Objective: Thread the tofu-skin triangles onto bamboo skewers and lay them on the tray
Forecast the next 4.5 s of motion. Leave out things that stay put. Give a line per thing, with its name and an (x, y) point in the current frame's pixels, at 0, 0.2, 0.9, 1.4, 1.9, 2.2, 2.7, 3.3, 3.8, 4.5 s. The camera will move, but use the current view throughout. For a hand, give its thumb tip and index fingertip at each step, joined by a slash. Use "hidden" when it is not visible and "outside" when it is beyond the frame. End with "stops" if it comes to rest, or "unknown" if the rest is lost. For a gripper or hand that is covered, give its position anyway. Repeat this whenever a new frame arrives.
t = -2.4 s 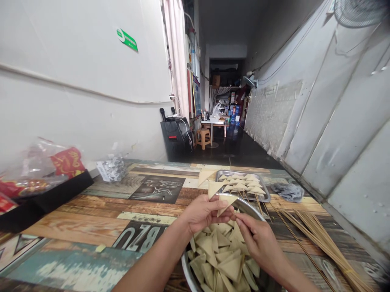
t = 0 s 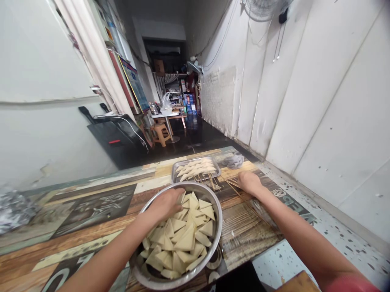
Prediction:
bamboo skewer: hidden (237, 186) (184, 183) (173, 192) (173, 193) (172, 193) (172, 194) (171, 196) (172, 196) (175, 197)
left hand: (182, 208)/(187, 193) (183, 207)/(188, 200) (158, 177)/(162, 175) (151, 181)/(154, 177) (152, 181)/(153, 179) (152, 181)/(155, 178) (155, 182)/(157, 180) (155, 181)/(156, 180) (159, 182)/(162, 180) (163, 183)/(168, 181)
right hand: (238, 181)/(241, 178) (235, 177)/(238, 175) (188, 184)/(183, 187) (183, 198)/(172, 193) (182, 201)/(172, 195) (182, 201)/(171, 196) (180, 201)/(169, 196) (179, 204)/(168, 197) (179, 204)/(170, 198) (180, 201)/(174, 202)

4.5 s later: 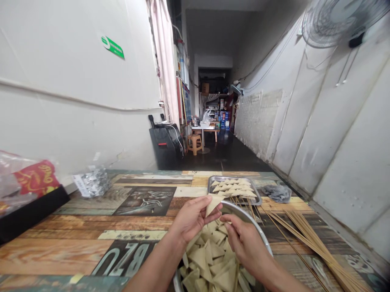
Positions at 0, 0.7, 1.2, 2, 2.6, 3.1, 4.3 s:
bamboo skewer: (221, 219) (218, 213) (214, 192) (218, 193) (226, 201) (225, 211) (223, 214)
tofu-skin triangle: (214, 203) (201, 193) (218, 201) (221, 199) (230, 204) (227, 213) (228, 218)
tofu-skin triangle: hidden hidden hidden (205, 219) (197, 194) (194, 191) (189, 187)
left hand: (212, 198)/(215, 198) (196, 189)/(199, 189) (207, 214)/(209, 208) (208, 221)/(204, 221) (195, 186)/(201, 189) (200, 195)/(192, 181) (186, 187)/(189, 185)
right hand: (227, 225)/(219, 223) (227, 224)/(220, 226) (231, 216)/(224, 219) (235, 215)/(226, 218) (243, 222)/(238, 225) (240, 231)/(237, 233) (243, 235)/(237, 236)

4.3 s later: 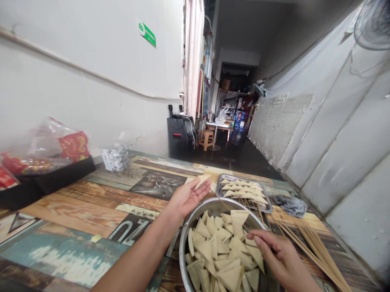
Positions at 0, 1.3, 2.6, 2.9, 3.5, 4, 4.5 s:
bamboo skewer: (235, 214) (230, 217) (232, 218) (231, 216) (237, 202) (246, 199) (247, 197)
tofu-skin triangle: (239, 219) (234, 223) (233, 221) (233, 220) (240, 210) (250, 205) (250, 205)
tofu-skin triangle: (202, 180) (204, 182) (217, 194) (222, 199) (231, 194) (242, 190) (243, 189)
left hand: (200, 180)/(203, 178) (201, 180)/(200, 180) (215, 191)/(214, 191) (220, 195)/(221, 194) (225, 201)/(227, 202) (216, 251)/(217, 242) (220, 201)/(221, 192)
right hand: (255, 240)/(247, 239) (249, 246)/(241, 247) (248, 245)/(239, 243) (247, 244)/(239, 243) (254, 232)/(247, 234) (262, 227)/(253, 228) (262, 225)/(253, 227)

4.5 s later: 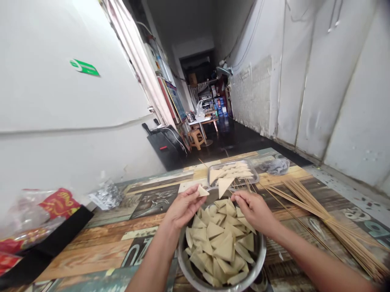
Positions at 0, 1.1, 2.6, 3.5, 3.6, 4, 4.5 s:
bamboo skewer: (219, 180) (220, 181) (220, 183) (212, 200) stops
tofu-skin triangle: (224, 185) (223, 185) (223, 187) (218, 204) stops
tofu-skin triangle: (214, 174) (213, 176) (213, 176) (204, 195) stops
tofu-skin triangle: (203, 191) hidden (216, 220) (178, 183) stops
left hand: (201, 193)/(201, 185) (206, 207)/(215, 198) (217, 225)/(218, 220) (175, 182)/(179, 180) (175, 183)/(179, 180) (176, 182)/(179, 180) (178, 182)/(181, 181)
right hand: (236, 197)/(232, 202) (234, 197)/(231, 203) (235, 199)/(231, 205) (232, 216)/(228, 214) stops

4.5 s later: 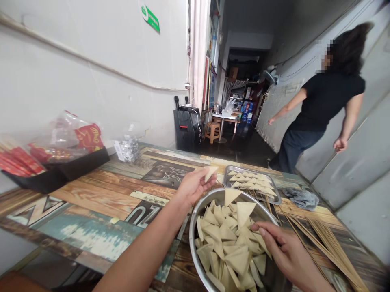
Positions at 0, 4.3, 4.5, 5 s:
tofu-skin triangle: (210, 173) (230, 190) (230, 190) (229, 181)
left hand: (209, 169)/(212, 170) (230, 183)/(235, 188) (230, 183)/(235, 187) (233, 186)/(235, 181)

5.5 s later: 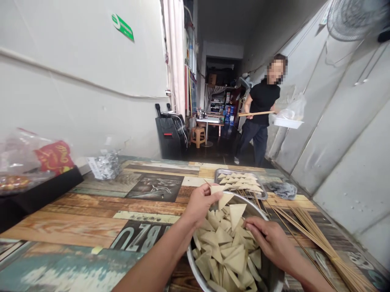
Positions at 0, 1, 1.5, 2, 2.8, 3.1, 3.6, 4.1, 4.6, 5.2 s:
bamboo skewer: (231, 206) (230, 207) (231, 208) (232, 209) (228, 205) (228, 205) (228, 200) (224, 201) (223, 200) (226, 196)
tofu-skin triangle: (236, 213) (237, 215) (237, 216) (238, 217) (236, 215) (236, 215) (236, 209) (229, 207) (229, 207) (230, 202)
tofu-skin triangle: (225, 200) (223, 201) (225, 201) (226, 202) (225, 199) (224, 197) (220, 192) (215, 191) (215, 190) (216, 187)
tofu-skin triangle: (216, 189) (213, 186) (214, 185) (215, 191) (211, 187) (211, 187) (212, 182) (206, 180) (206, 180) (208, 178)
left hand: (222, 193)/(220, 187) (219, 187)/(217, 184) (221, 187)/(223, 191) (218, 185)/(222, 192) (227, 199)/(225, 202) (226, 198)/(223, 199) (236, 211)/(233, 211) (231, 204)/(225, 205) (232, 208)/(230, 204) (233, 204)/(233, 204)

